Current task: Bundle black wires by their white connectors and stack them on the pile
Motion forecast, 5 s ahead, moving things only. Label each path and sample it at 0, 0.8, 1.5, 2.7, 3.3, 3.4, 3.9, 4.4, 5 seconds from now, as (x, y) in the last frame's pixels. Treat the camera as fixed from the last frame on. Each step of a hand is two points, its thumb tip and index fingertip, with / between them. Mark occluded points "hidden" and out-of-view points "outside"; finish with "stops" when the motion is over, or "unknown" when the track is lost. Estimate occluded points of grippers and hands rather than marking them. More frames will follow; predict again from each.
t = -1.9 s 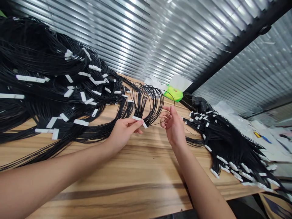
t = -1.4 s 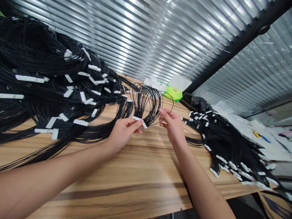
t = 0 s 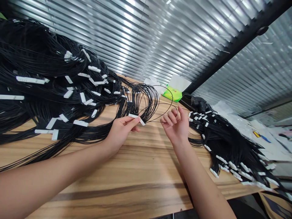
right hand: (179, 104)/(177, 116) (175, 108)/(173, 99) (151, 117)/(152, 121) (167, 114)/(165, 117) (186, 110)/(185, 120) (185, 107)/(183, 117) (178, 110)/(184, 122) (181, 104)/(176, 119) (167, 111)/(163, 110)

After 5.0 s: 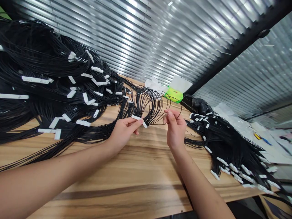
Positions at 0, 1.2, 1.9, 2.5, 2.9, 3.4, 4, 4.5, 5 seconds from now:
right hand: (169, 112)/(165, 111) (170, 108)/(172, 119) (164, 109)/(162, 113) (180, 110)/(183, 122) (175, 109)/(180, 121) (172, 108)/(172, 110) (165, 109)/(163, 110) (154, 116)/(155, 123) (159, 116)/(161, 119)

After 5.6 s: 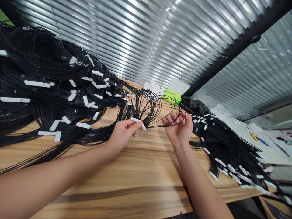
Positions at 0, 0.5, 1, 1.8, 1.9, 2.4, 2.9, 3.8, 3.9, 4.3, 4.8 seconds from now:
right hand: (182, 110)/(182, 121) (170, 110)/(167, 113) (178, 107)/(176, 115) (182, 112)/(182, 119) (180, 111)/(179, 115) (174, 109)/(174, 114) (175, 108)/(173, 114) (183, 107)/(181, 122) (175, 110)/(180, 124) (167, 110)/(166, 120) (161, 114)/(158, 114)

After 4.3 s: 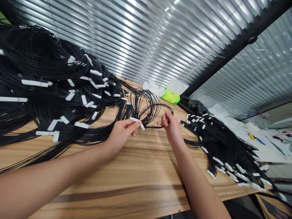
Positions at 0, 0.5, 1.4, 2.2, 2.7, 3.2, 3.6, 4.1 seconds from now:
black wire harness with white connectors: (149, 109) (149, 108) (149, 105) stops
right hand: (166, 109)/(165, 120) (160, 113)/(157, 114) (167, 112)/(159, 110) (162, 119)/(157, 121) (154, 122)/(157, 122) (159, 116)/(164, 107) (161, 114)/(165, 109) (183, 115)/(173, 115)

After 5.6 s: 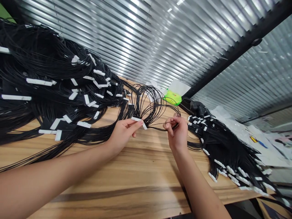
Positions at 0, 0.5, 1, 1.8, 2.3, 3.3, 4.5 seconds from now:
right hand: (174, 116)/(173, 123) (180, 112)/(179, 124) (169, 114)/(177, 127) (158, 117)/(160, 121) (174, 113)/(175, 120) (178, 113)/(177, 124) (179, 112)/(181, 128)

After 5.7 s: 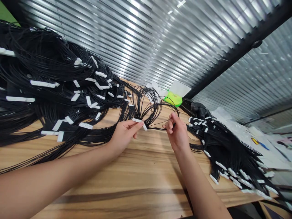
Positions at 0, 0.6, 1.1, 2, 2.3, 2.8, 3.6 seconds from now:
right hand: (173, 112)/(170, 117) (180, 112)/(175, 116) (180, 111)/(180, 121) (151, 123)/(154, 125) (152, 122)/(153, 124) (158, 120)/(159, 123) (150, 125)/(151, 127)

